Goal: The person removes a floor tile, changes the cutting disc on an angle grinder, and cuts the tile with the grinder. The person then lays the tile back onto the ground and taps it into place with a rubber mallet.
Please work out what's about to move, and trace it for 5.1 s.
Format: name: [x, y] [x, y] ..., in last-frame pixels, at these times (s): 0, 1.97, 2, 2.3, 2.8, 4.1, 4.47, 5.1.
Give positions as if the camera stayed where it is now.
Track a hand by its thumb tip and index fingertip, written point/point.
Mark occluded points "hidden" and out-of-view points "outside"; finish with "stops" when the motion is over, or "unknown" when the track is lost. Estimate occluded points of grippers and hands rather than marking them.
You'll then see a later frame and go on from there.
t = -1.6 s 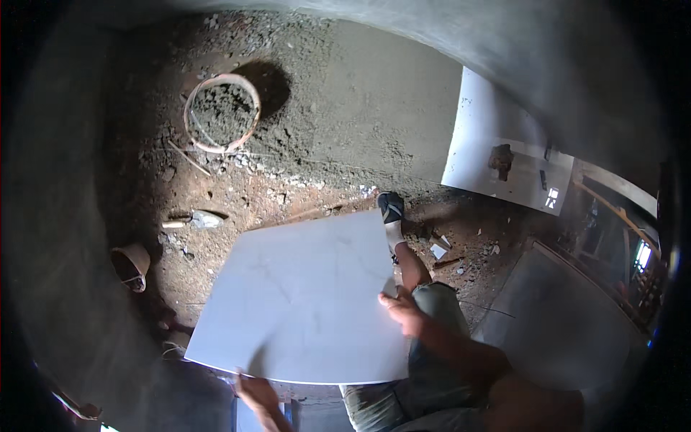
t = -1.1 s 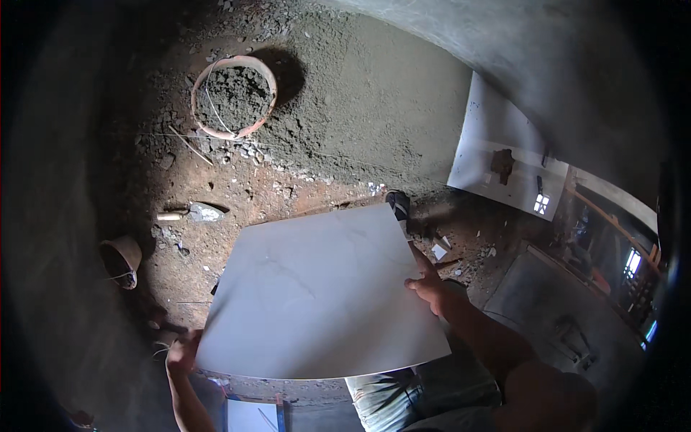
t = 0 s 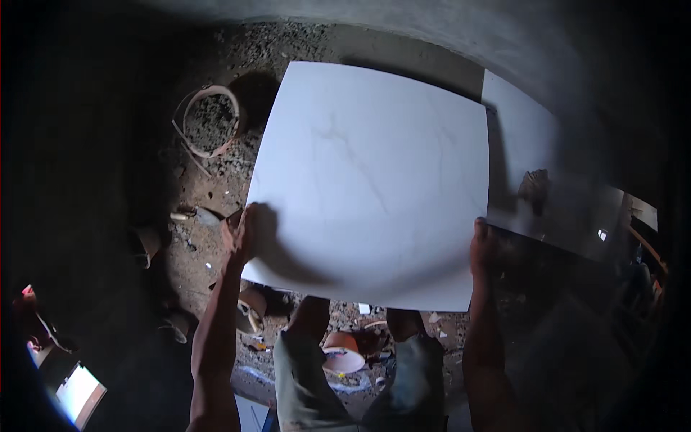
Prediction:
large white marble-patterned tile: [369, 181] [388, 108] [386, 109] [386, 108] [388, 109] [394, 114] [389, 118] [389, 118]
left hand: [250, 206]/[252, 213] [307, 119]/[296, 133] [307, 118]/[295, 131] [304, 118]/[297, 128] [307, 118]/[296, 133] [295, 93]/[279, 97] [315, 147]/[306, 148] [290, 202]/[293, 195]
right hand: [478, 217]/[480, 224] [468, 148]/[470, 157] [468, 148]/[469, 157] [469, 152]/[469, 155] [463, 152]/[470, 154] [448, 213]/[456, 218] [451, 262]/[456, 262] [438, 283]/[443, 280]

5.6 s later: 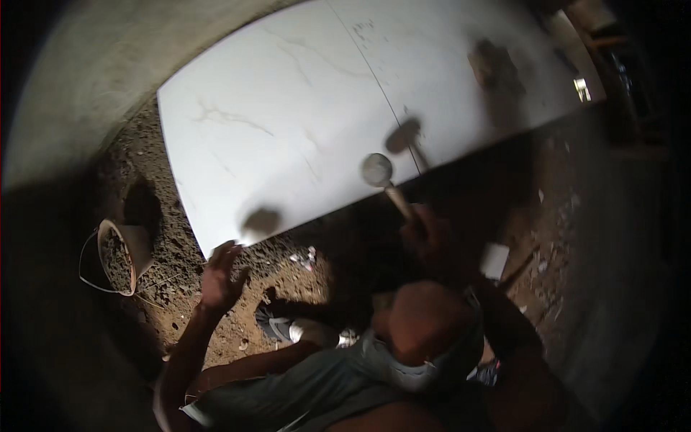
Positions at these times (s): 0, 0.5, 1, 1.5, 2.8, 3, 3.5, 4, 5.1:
rubber mallet with wooden handle: [390, 189] [280, 118] [270, 107] [317, 195] [305, 245] [307, 257] [317, 246] [313, 227] [318, 159]
thin guide string: [180, 273] [180, 273] [180, 273] [180, 273] [180, 273] [180, 273] [180, 273] [151, 292] [204, 271]
left hand: [246, 271]/[239, 248] [329, 215]/[301, 175] [326, 212]/[297, 173] [274, 235]/[261, 204] [257, 238]/[252, 217] [259, 240]/[251, 217] [189, 276]/[175, 264] [178, 279]/[175, 270] [261, 248]/[256, 240]
right hand: [409, 226]/[415, 208] [305, 145]/[317, 132] [299, 136]/[312, 132] [360, 211]/[372, 194] [337, 241]/[341, 223] [340, 246]/[338, 227] [349, 240]/[348, 223] [346, 229]/[347, 211] [350, 189]/[362, 188]

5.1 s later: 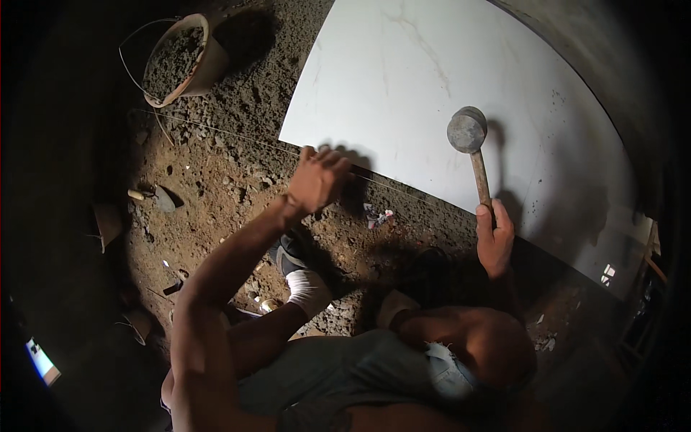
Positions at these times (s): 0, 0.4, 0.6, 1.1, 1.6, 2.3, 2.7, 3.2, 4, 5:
rubber mallet with wooden handle: [475, 154] [469, 166] [442, 163] [420, 112] [451, 67] [448, 90] [447, 70] [469, 2] [466, 79] [412, 228]
thin guide string: [265, 144] [266, 135] [262, 134] [248, 131] stops
left hand: [344, 172]/[344, 160] [360, 168]/[360, 138] [363, 167]/[370, 129] [366, 166]/[382, 135] [367, 167]/[380, 138] [368, 164]/[383, 135] [369, 164]/[383, 134] [359, 163]/[383, 134] [369, 165]/[379, 132] [360, 163]/[381, 138]
right hand: [482, 203]/[482, 207] [480, 212]/[485, 212] [457, 210]/[466, 210] [434, 193]/[455, 181] [458, 126]/[472, 122] [469, 140]/[478, 144] [465, 125]/[475, 125] [473, 35]/[477, 54] [483, 133]/[488, 133] [452, 242]/[471, 233]

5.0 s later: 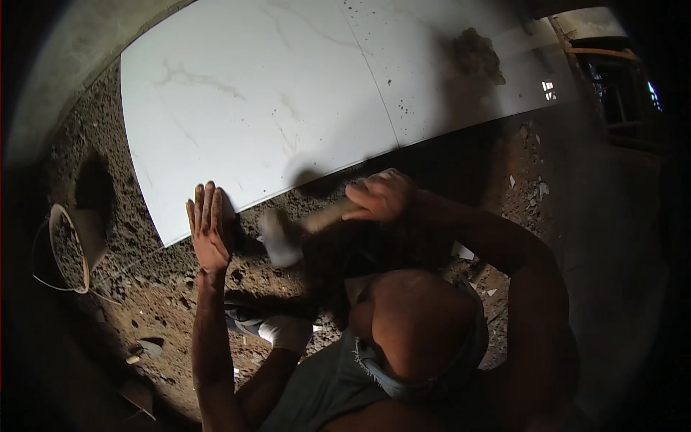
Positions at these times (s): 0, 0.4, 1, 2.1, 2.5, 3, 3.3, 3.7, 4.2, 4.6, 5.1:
rubber mallet with wooden handle: [306, 226] [312, 189] [360, 226] [365, 225] [400, 207] hidden hidden hidden hidden hidden hidden
thin guide string: [146, 259] [146, 259] [146, 259] [146, 259] [146, 259] [146, 259] [146, 259] [146, 259] [139, 279] [153, 273] [163, 259]
left hand: [221, 216]/[218, 184] [280, 168]/[268, 125] [382, 141]/[400, 119] [391, 164]/[407, 137] [387, 175]/[409, 148] [221, 299]/[214, 293] [256, 380]/[250, 381] [159, 285]/[150, 274] [164, 266]/[157, 258] [174, 253]/[172, 248] [173, 233]/[180, 234]
right hand: [350, 205]/[359, 184] [353, 218]/[355, 208] [385, 254]/[390, 249] [389, 254]/[389, 245] [416, 274]/[415, 267] [429, 267]/[429, 258] [424, 252]/[425, 240] [355, 178]/[351, 157] [334, 166]/[336, 167] [338, 168]/[335, 172] [349, 148]/[350, 161]

